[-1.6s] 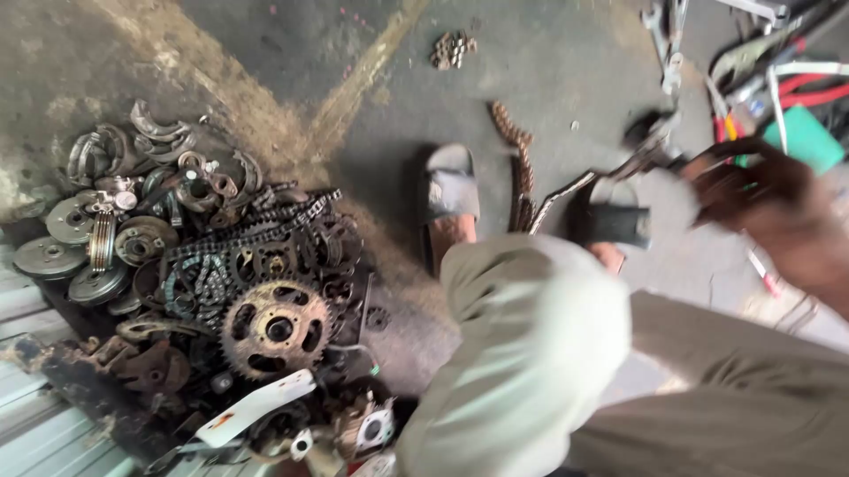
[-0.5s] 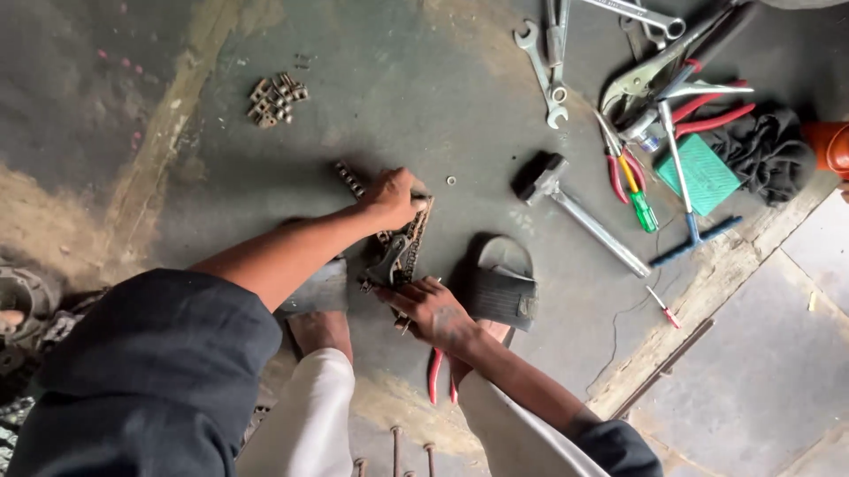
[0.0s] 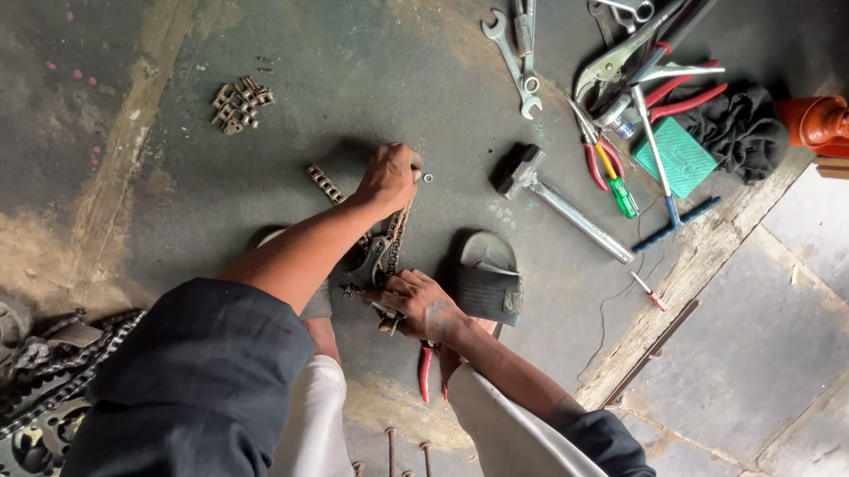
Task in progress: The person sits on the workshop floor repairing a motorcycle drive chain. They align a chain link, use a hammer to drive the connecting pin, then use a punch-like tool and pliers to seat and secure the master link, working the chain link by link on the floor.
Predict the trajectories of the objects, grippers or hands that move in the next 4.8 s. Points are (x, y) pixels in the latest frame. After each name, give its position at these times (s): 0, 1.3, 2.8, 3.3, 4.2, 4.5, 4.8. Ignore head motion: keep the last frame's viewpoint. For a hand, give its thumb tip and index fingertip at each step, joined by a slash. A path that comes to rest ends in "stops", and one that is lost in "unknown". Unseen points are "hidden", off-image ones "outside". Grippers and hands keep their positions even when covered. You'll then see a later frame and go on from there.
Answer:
rusty motorcycle drive chain: (387, 241) (352, 285) (391, 319) (398, 325) (390, 323) (379, 323) (380, 328)
metal chain breaker tool: (373, 273) (427, 230) (435, 229) (438, 223) (450, 219) (459, 209) (448, 195)
small dark metal socket: (417, 172) (436, 179) stops
left hand: (414, 172)/(416, 168) (445, 244)/(426, 224) (451, 241)/(417, 212) (458, 227)/(433, 224) (421, 198)/(440, 240) (423, 187)/(442, 226) (405, 173)/(437, 219)
right hand: (382, 333)/(363, 292) (481, 227)/(456, 229) (467, 201)/(470, 236) (481, 210)/(477, 229) (478, 197)/(495, 209) (490, 195)/(489, 210) (482, 172)/(486, 190)

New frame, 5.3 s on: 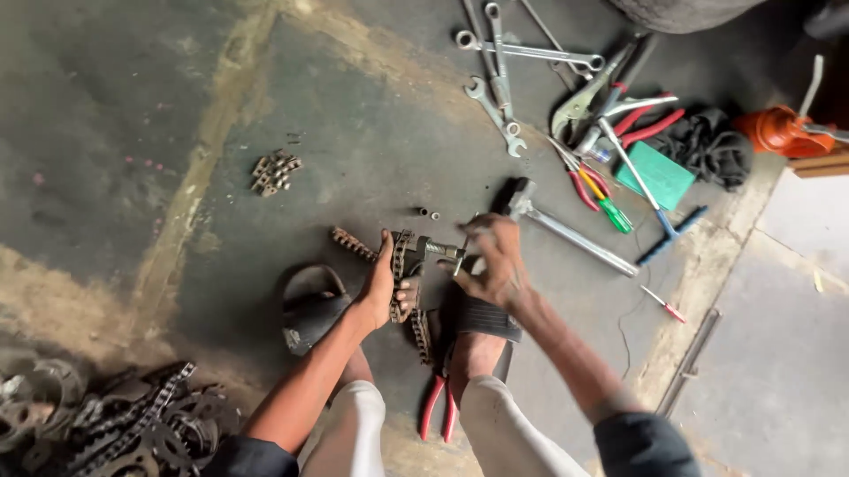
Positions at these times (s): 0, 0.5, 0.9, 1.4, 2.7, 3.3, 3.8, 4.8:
rusty motorcycle drive chain: (398, 281) (416, 284) (413, 277) (422, 274) (408, 352) (408, 352) (408, 352) (375, 291)
metal chain breaker tool: (423, 250) (441, 251) (419, 247) (416, 250) hidden hidden (402, 268) (397, 261)
dark grey rag: (706, 147) (706, 147) (706, 147) (706, 147) (438, 272) (443, 255) (638, 265) (584, 260)
left hand: (387, 230)/(407, 281) (404, 230)/(432, 275) (383, 230)/(413, 267) (386, 236)/(407, 272) (418, 121)/(448, 141) (397, 140)/(424, 160) (393, 198)/(392, 210) (365, 244)/(360, 234)
right hand: (447, 275)/(455, 249) (471, 266)/(476, 244) (568, 203)/(585, 181) (583, 174)/(620, 122) (420, 347)/(423, 324) (427, 338)/(393, 319) (673, 331)/(672, 323) (422, 276)/(424, 245)

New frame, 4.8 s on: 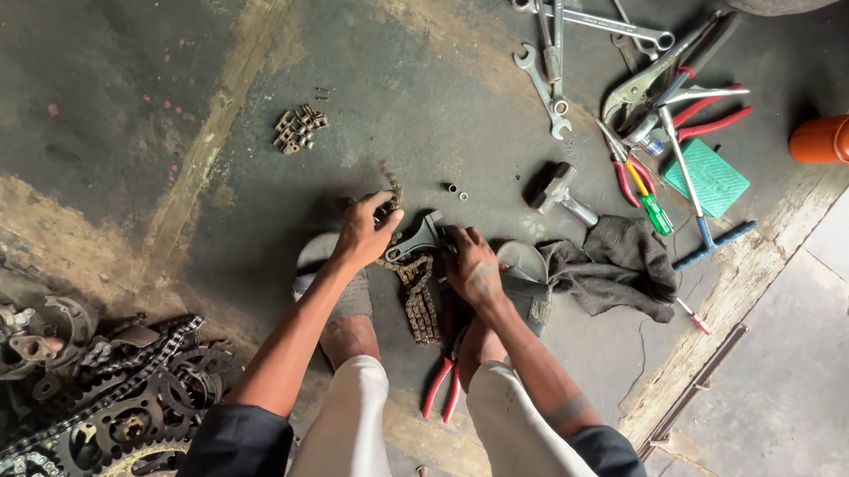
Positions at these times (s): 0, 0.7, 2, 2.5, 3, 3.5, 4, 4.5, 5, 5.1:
rusty motorcycle drive chain: (409, 269) (400, 265) (378, 199) (370, 195) (351, 201) (346, 203) (345, 204) (351, 200) (359, 207) (360, 206)
metal chain breaker tool: (427, 236) (508, 216) (521, 218) stops
left hand: (398, 213)/(393, 201) (409, 224)/(418, 212) (425, 174)/(431, 165) (412, 206)/(434, 203) (420, 197)/(427, 178) (421, 193)/(422, 176) (418, 194)/(425, 174) (415, 194)/(422, 180) (425, 199)/(427, 185) (425, 199)/(426, 185)
right hand: (449, 253)/(456, 222) (515, 245)/(516, 234) (391, 250)/(379, 241) (474, 204)/(464, 170) (450, 203)/(451, 185) (456, 191)/(467, 179) (455, 189)/(461, 172) (456, 191)/(463, 173) (462, 197)/(470, 179) (462, 198)/(470, 179)

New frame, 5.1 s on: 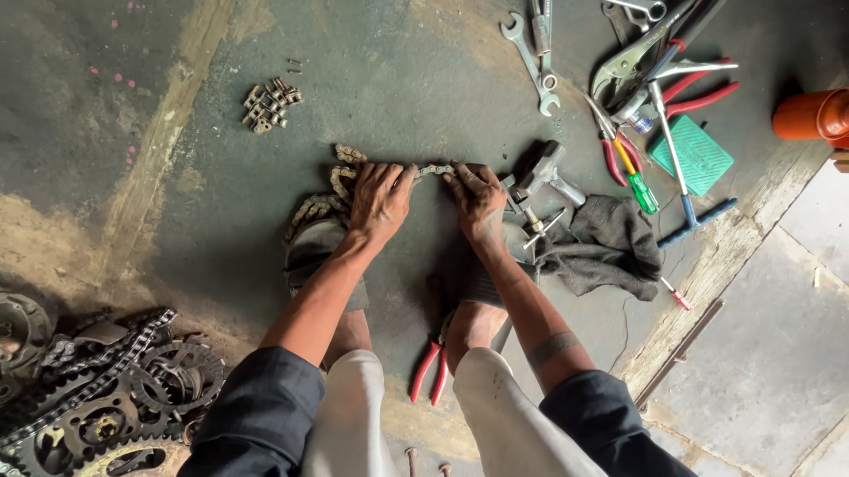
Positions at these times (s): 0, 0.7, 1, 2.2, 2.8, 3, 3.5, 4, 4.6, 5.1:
dark grey rag: (605, 248) (605, 248) (600, 281) (555, 294) (547, 241) stops
steel-handled club hammer: (553, 178) (553, 183) (551, 190) (621, 196) (727, 201) (593, 173) (463, 184) (462, 176) stops
right hand: (448, 179)/(456, 159) (579, 220)/(592, 202) (558, 230)/(578, 212) (580, 213)/(584, 221) (670, 185)/(710, 161) (555, 198)/(580, 167) (455, 214)/(476, 175) (454, 206)/(473, 167) (451, 201)/(468, 160) (450, 203)/(466, 162)

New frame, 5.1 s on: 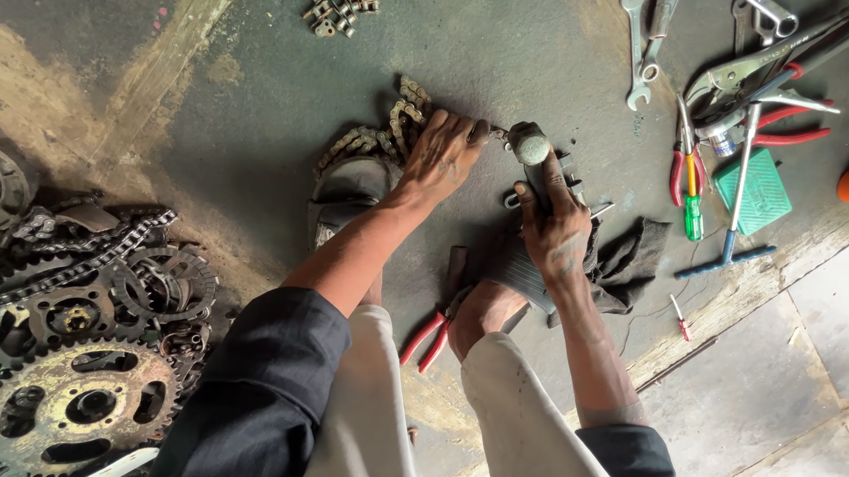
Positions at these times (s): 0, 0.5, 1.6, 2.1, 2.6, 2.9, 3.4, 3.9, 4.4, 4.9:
steel-handled club hammer: (532, 156) (528, 156) (527, 155) (526, 156) (526, 155) (526, 153) (525, 154) (523, 154) (566, 154) (567, 162)
right hand: (517, 185)/(551, 148) (518, 183)/(550, 148) (518, 182)/(548, 147) (519, 182)/(549, 149) (516, 184)/(545, 150) (518, 181)/(546, 148) (516, 181)/(544, 148) (515, 180)/(543, 147) (549, 196)/(562, 180) (551, 190)/(576, 169)

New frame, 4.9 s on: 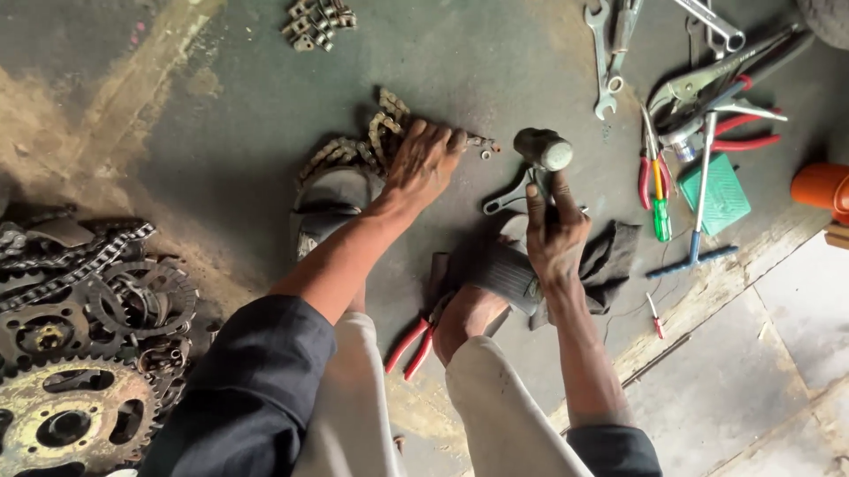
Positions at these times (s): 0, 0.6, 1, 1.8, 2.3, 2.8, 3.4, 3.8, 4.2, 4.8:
steel-handled club hammer: (544, 159) (506, 158) (587, 190) (506, 155) (572, 192) (520, 162) (507, 161) (511, 161) (578, 182) (513, 159)
right hand: (530, 187)/(553, 166) (500, 183)/(525, 152) (564, 209)/(561, 206) (502, 181)/(528, 144) (540, 213)/(545, 199) (517, 184)/(538, 152) (505, 187)/(527, 150) (507, 184)/(528, 153) (558, 201)/(552, 195) (513, 180)/(534, 146)

